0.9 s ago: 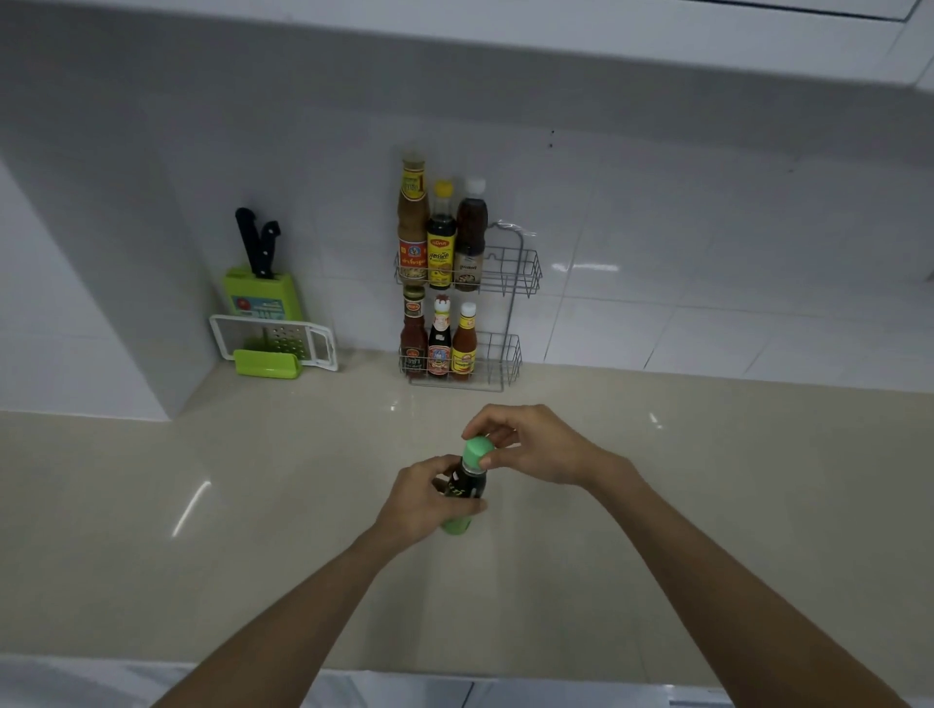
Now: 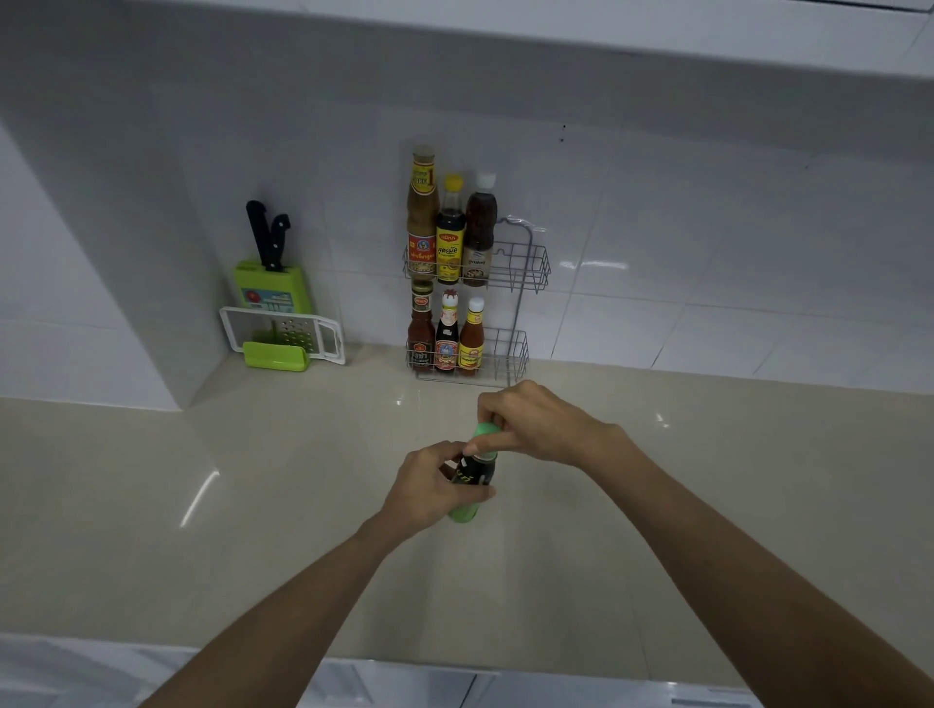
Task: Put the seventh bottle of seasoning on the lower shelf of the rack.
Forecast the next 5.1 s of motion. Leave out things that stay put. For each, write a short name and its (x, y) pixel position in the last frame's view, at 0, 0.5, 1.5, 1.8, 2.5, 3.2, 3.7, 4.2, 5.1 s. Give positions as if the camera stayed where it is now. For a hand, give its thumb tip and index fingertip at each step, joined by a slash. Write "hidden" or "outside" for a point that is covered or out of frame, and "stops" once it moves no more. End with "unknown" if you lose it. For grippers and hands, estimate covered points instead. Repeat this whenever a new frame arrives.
small dark sauce bottle with green cap: (473, 474) (470, 471) (478, 460) (481, 459) (504, 459) (491, 425) (492, 357) (499, 326) (493, 346)
left hand: (496, 491)/(485, 458) (494, 486)/(483, 460) (499, 476)/(485, 448) (503, 476)/(486, 447) (526, 474)/(506, 446) (509, 439)/(495, 410) (474, 404)/(460, 359) (468, 389)/(460, 339) (468, 393)/(464, 347)
right hand: (466, 447)/(488, 428) (470, 450)/(482, 422) (471, 442)/(493, 418) (477, 438)/(492, 416) (495, 434)/(513, 418) (475, 405)/(503, 393) (493, 344)/(501, 336) (502, 324)/(505, 313) (498, 340)/(500, 331)

